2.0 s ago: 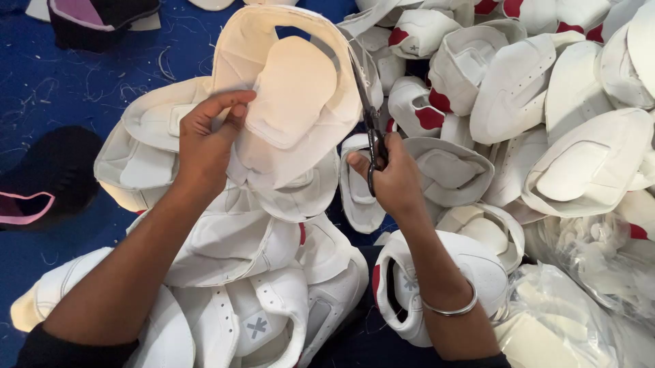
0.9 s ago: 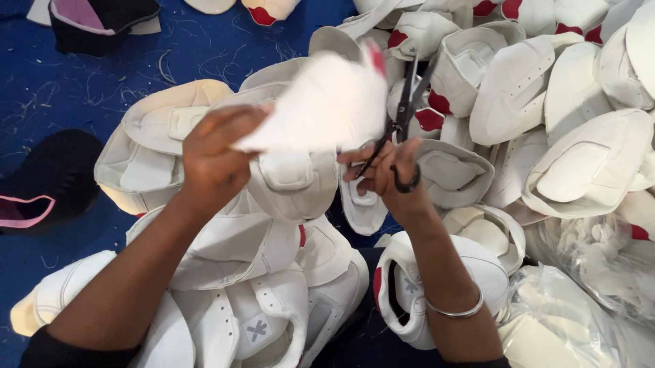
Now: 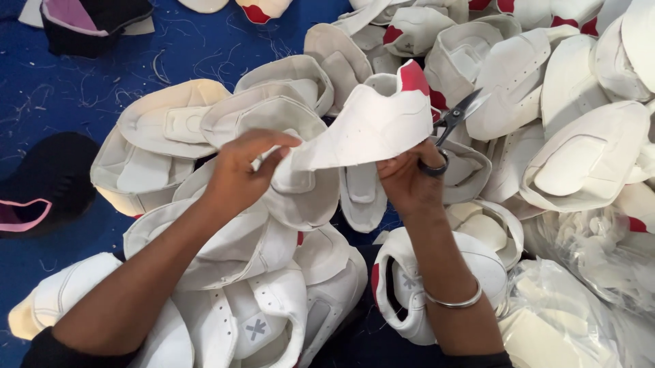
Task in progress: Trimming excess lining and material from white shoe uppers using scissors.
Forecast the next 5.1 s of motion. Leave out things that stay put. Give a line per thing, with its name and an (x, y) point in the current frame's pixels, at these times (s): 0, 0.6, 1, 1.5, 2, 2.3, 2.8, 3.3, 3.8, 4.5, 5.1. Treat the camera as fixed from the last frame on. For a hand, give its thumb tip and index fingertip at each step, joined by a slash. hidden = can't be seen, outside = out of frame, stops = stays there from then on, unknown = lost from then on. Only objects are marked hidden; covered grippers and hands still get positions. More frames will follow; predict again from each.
black scissors: (451, 120) (430, 121) (394, 124) (385, 126) (365, 134) (365, 136) (396, 132) (432, 125) (398, 114) (435, 120) (421, 107)
white shoe upper with red heel: (368, 125) (355, 131) (327, 129) (310, 132) (283, 120) (283, 120) (269, 113) (330, 133) (334, 143) (413, 82) (496, 19)
white shoe upper with red heel: (295, 176) (295, 176) (295, 176) (295, 176) (295, 176) (295, 176) (295, 176) (295, 176) (295, 176) (299, 168) (215, 53)
left hand: (284, 156)/(297, 144) (323, 194)/(314, 127) (320, 191)/(300, 148) (314, 184)/(309, 156) (286, 152)/(287, 126) (286, 151)/(289, 127) (281, 179)/(295, 168) (283, 199)/(290, 200) (267, 161)/(289, 154) (237, 188)/(272, 170) (250, 136)/(252, 131)
right hand: (414, 144)/(414, 136) (393, 151)/(370, 122) (356, 163)/(330, 145) (352, 159)/(338, 156) (334, 164)/(327, 171) (336, 164)/(327, 173) (391, 137)/(356, 153) (380, 160)/(379, 146) (367, 154)/(363, 153) (413, 130)/(394, 140) (388, 132)/(375, 146)

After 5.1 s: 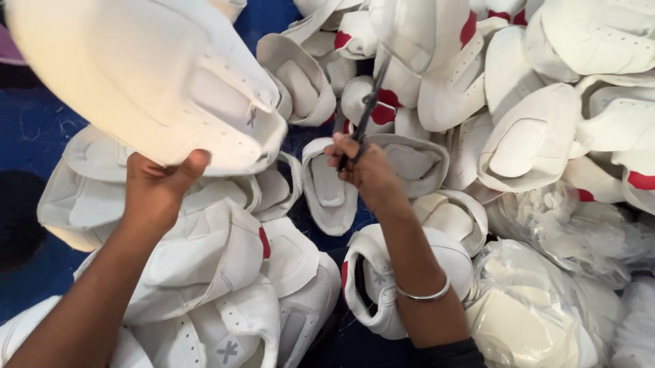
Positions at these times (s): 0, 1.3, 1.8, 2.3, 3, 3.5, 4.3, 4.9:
black scissors: (368, 107) (340, 119) (358, 110) (291, 145) (280, 149) (282, 145) (317, 145) (336, 131)
white shoe upper with red heel: (154, 77) (265, 173) (256, 150) (168, 87) (176, 97) (179, 100) (214, 104) (260, 136)
left hand: (203, 155)/(205, 150) (209, 169)/(234, 165) (210, 158)/(219, 142) (154, 128)/(159, 100) (179, 135)/(183, 112) (180, 138)/(185, 115) (241, 169)/(226, 146) (290, 360)/(282, 310)
right hand: (340, 134)/(332, 150) (344, 155)/(349, 146) (343, 137)/(359, 141) (292, 180)/(324, 172) (287, 176)/(324, 171) (284, 175)/(321, 174) (306, 167)/(303, 171) (306, 169)/(296, 166)

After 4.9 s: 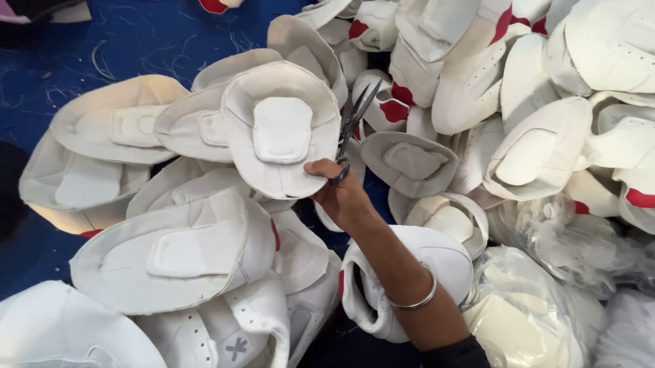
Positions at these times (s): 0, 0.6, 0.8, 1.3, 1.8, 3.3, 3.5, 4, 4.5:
black scissors: (348, 128) (358, 125) (374, 123) (367, 133) (295, 141) (272, 156) (272, 157) (275, 156) (274, 163)
white shoe upper with red heel: (281, 130) (288, 124) (300, 102) (282, 103) (210, 75) (237, 82) (245, 85) (246, 106) (249, 116)
left hand: outside/(314, 321) outside/(179, 293) (267, 273)/(189, 192) (259, 148)/(252, 134) (201, 122)/(198, 105) (193, 117)/(205, 111) (197, 120)/(210, 114) (188, 121)/(192, 120) (187, 121)/(193, 126)
right hand: (314, 165)/(303, 160) (315, 169)/(304, 156) (314, 182)/(304, 165) (300, 174)/(298, 148) (295, 181)/(323, 178) (277, 191)/(316, 186) (279, 188)/(317, 184) (298, 178)/(322, 172) (289, 180)/(322, 176)

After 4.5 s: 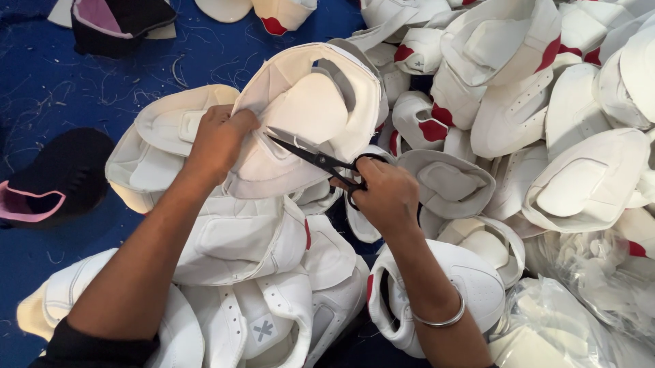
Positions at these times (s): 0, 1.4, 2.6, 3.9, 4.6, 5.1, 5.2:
black scissors: (322, 162) (363, 164) (440, 128) (439, 133) (573, 182) (430, 130) (401, 135)
white shoe upper with red heel: (305, 118) (297, 105) (353, 149) (364, 192) outside stops
white shoe upper with red heel: (257, 122) (257, 122) (257, 122) hidden (283, 131) (290, 120) (308, 81)
left hand: (252, 118)/(255, 123) (258, 120)/(260, 114) (325, 153)/(307, 99) (244, 104)/(255, 108) (256, 115)/(250, 106) (260, 137)/(266, 120) (268, 122)/(267, 114)
right hand: (334, 179)/(366, 178) (346, 173)/(355, 177) (384, 177)/(375, 140) (405, 182)/(380, 154) (611, 183)/(594, 170) (408, 150)/(391, 162) (389, 154)/(378, 163)

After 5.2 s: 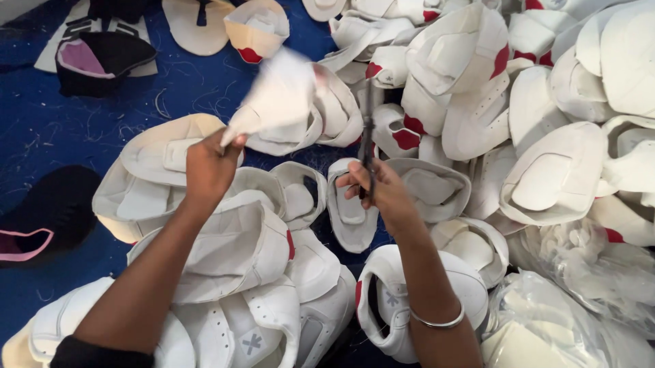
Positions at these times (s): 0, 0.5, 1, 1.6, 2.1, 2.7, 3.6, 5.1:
black scissors: (367, 143) (359, 135) (308, 160) (303, 166) (301, 170) (294, 172) (318, 152) (325, 159)
white shoe upper with red heel: (274, 102) (282, 133) (214, 92) (225, 113) (232, 113) (232, 117) (250, 128) (285, 134)
left hand: (242, 144)/(242, 136) (276, 156)/(279, 141) (221, 130)/(221, 107) (222, 139)/(221, 118) (223, 138)/(221, 118) (222, 142)/(223, 120) (236, 154)/(239, 129) (269, 182)/(271, 143)
right hand: (357, 162)/(350, 172) (329, 177)/(331, 175) (310, 198)/(338, 193) (315, 196)/(338, 183) (308, 202)/(339, 196) (298, 208)/(332, 199) (304, 192)/(339, 185) (319, 186)/(339, 192)

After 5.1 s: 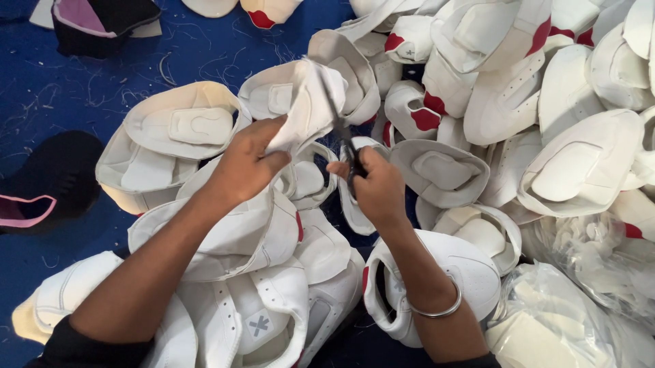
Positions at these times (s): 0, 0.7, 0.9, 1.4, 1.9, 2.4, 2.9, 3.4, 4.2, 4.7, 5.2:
black scissors: (345, 138) (432, 129) (429, 127) (411, 141) (416, 135) (407, 142) (423, 135) (425, 130) (417, 136) (417, 137) (413, 142)
white shoe upper with red heel: (307, 107) (360, 115) (353, 110) (338, 108) (337, 109) (331, 113) (340, 111) (344, 108) (337, 111) stops
left hand: (286, 159)/(290, 117) (314, 150)/(309, 158) (317, 151)/(311, 131) (310, 162)/(313, 148) (303, 144)/(302, 137) (301, 143)/(302, 127) (301, 144)/(301, 139) (298, 142)/(304, 122) (290, 144)/(296, 143) (310, 153)/(310, 125) (298, 147)/(303, 141)
right hand: (336, 167)/(357, 174) (379, 156)/(368, 142) (363, 159)/(361, 144) (339, 175)/(341, 142) (343, 172)/(352, 131) (337, 178)/(342, 143) (348, 177)/(350, 138) (351, 168)/(356, 132) (345, 173)/(350, 137) (345, 172)/(353, 136) (341, 176)/(351, 138)

